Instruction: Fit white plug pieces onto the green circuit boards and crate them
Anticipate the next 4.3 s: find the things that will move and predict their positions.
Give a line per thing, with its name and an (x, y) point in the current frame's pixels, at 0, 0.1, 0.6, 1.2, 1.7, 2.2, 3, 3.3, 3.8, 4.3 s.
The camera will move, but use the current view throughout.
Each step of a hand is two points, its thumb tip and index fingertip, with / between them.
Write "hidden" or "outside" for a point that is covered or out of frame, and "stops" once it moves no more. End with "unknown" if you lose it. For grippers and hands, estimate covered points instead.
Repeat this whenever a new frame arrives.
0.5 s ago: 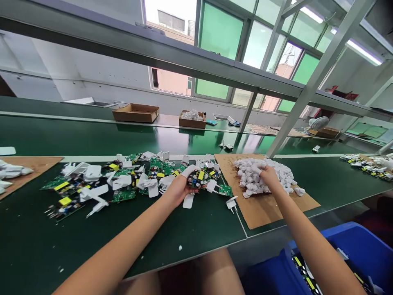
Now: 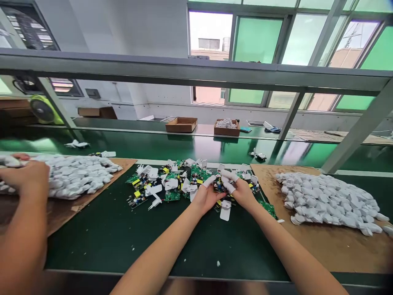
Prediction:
small white rounded piece: (232, 181) (235, 181) (234, 180) (228, 186) (222, 192) (218, 191) (226, 190) (226, 191) (228, 189) (225, 188)
left hand: (216, 178)/(220, 174) (219, 181)/(222, 173) (218, 177)/(220, 182) (229, 187)/(229, 183) (231, 189)/(230, 185) (217, 176)/(223, 180) (223, 185)/(225, 186) (223, 187)/(224, 185) (227, 186)/(230, 184) (222, 185)/(224, 186)
right hand: (225, 183)/(220, 176) (229, 183)/(223, 178) (231, 183)/(230, 173) (221, 196)/(219, 177) (228, 189)/(217, 178) (221, 191)/(218, 186) (231, 186)/(223, 179) (232, 184)/(222, 179) (236, 181)/(223, 179) (224, 190)/(220, 177)

